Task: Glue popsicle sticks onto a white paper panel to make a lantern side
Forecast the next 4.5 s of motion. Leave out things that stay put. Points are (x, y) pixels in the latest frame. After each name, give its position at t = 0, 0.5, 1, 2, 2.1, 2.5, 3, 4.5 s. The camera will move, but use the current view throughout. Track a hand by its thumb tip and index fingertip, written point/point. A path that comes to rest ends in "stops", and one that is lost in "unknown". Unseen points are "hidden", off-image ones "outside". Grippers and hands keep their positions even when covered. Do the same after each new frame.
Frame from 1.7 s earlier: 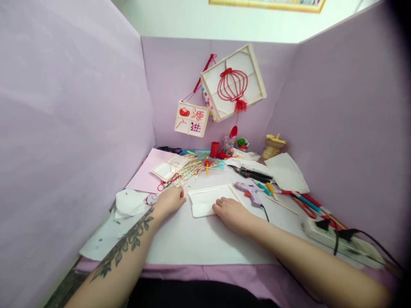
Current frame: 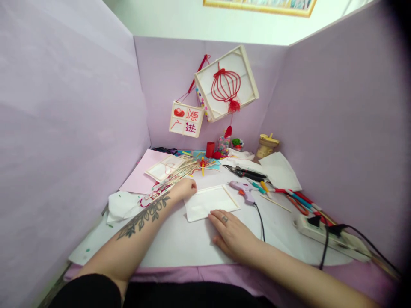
white paper panel with stick edges: (211, 203) (211, 202) (209, 203) (208, 204) (207, 204) (201, 182) (205, 175) (212, 174)
left hand: (194, 190)/(195, 191) (194, 189)/(196, 191) (188, 191)/(189, 192) (188, 192)/(189, 192) (187, 192)/(189, 193) (177, 163)/(189, 167) (191, 169)/(192, 169) (196, 182)/(196, 180)
right hand: (216, 237)/(208, 217) (204, 235)/(200, 216) (201, 232)/(195, 220) (212, 221)/(209, 222) (209, 220)/(206, 221) (217, 170)/(210, 170) (217, 165)/(222, 163) (228, 179)/(227, 178)

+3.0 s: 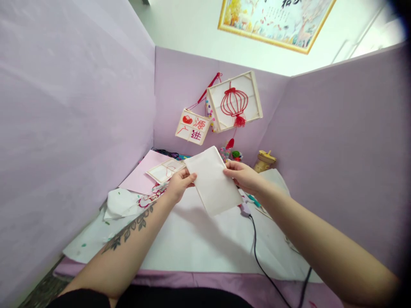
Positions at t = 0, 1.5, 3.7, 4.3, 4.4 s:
white paper panel with stick edges: (213, 181) (219, 181) (212, 218) stops
left hand: (197, 174)/(197, 174) (201, 187)/(202, 185) (226, 265)/(227, 230) outside/(232, 265) outside/(232, 265)
right hand: (222, 173)/(227, 172) (231, 188)/(229, 187) unknown

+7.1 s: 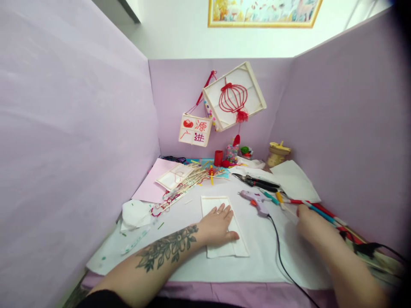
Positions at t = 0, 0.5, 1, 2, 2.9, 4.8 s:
small stick-framed paper panel: (174, 177) (174, 177) (174, 177) (174, 177) (183, 168) (164, 165)
left hand: (239, 236)/(233, 212) (238, 243)/(235, 215) (197, 187)/(194, 191) (194, 176)/(196, 173) (179, 169)/(178, 167) (156, 167)/(155, 169)
right hand: (306, 219)/(297, 217) (239, 248)/(225, 235) (241, 260)/(233, 252) (238, 262)/(233, 268) (238, 260)/(233, 268) unknown

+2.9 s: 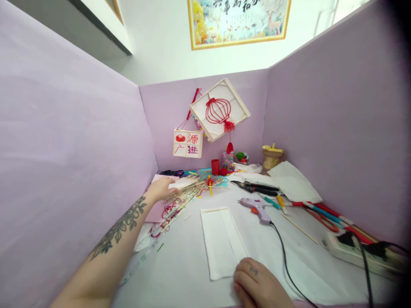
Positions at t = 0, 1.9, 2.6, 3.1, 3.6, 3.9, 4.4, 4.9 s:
small stick-framed paper panel: (180, 183) (161, 182) (166, 192) stops
thin wooden stick: hidden hidden hidden hidden (218, 175) (236, 174) (283, 205) (264, 209)
left hand: (176, 185)/(175, 182) (154, 185)/(152, 187) (184, 215)/(183, 211) (182, 226)/(185, 222) (180, 220)/(184, 222) (182, 219)/(184, 222) (184, 215)/(185, 219) (188, 213)/(189, 218)

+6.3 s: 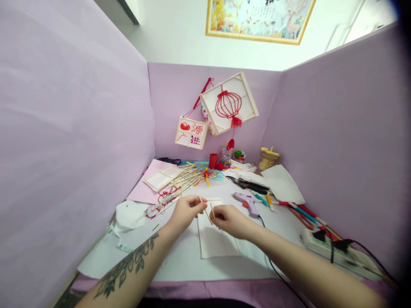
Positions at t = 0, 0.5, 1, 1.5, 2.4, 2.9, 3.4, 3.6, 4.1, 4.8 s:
thin wooden stick: (213, 212) (206, 204) (225, 229) (223, 237) (216, 252) (215, 253) (227, 250) (225, 250) (221, 252) (245, 213)
short wooden stick: (205, 210) (199, 202) hidden hidden hidden hidden hidden hidden hidden hidden
left hand: (207, 204)/(205, 206) (209, 207)/(203, 202) (207, 230)/(210, 227) (207, 233)/(207, 230) (206, 246)/(209, 240) (207, 244)/(209, 242) (207, 256)/(211, 254) (206, 256)/(210, 254) (207, 255)/(210, 253) (210, 265)/(210, 246)
right hand: (216, 218)/(214, 223) (212, 210)/(208, 214) (231, 239)/(230, 243) (233, 245)/(229, 251) (230, 248)/(225, 253) (229, 249)/(225, 254) (254, 251)/(243, 246) (247, 256)/(236, 249) (236, 248)/(231, 250) (239, 213)/(236, 212)

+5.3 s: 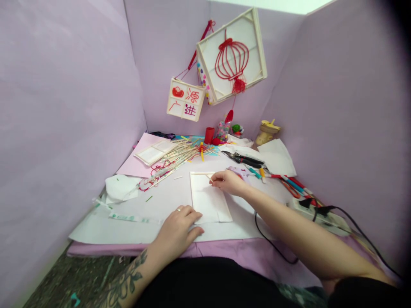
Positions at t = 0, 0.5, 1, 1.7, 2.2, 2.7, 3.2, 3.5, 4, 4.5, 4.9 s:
thin wooden stick: (211, 180) (207, 184) (204, 195) (211, 193) (212, 192) (212, 193) (209, 194) (209, 193) (210, 194) (209, 194) (206, 194)
left hand: (200, 228)/(202, 218) (200, 228)/(202, 218) (200, 228)/(202, 218) (209, 216)/(204, 197) (206, 216)/(202, 197) (207, 216)/(204, 197) (197, 208)/(199, 194) (197, 208)/(202, 197) (197, 209)/(203, 198) (197, 204)/(197, 193) (200, 209)/(202, 199)
right hand: (214, 184)/(211, 186) (213, 189)/(208, 190) (209, 192)/(205, 195) (231, 194)/(221, 183) (228, 205)/(221, 191) (227, 205)/(222, 194) (228, 206)/(218, 193) (228, 206)/(217, 194) (228, 206)/(218, 193) (229, 206)/(221, 190) (220, 202)/(213, 197)

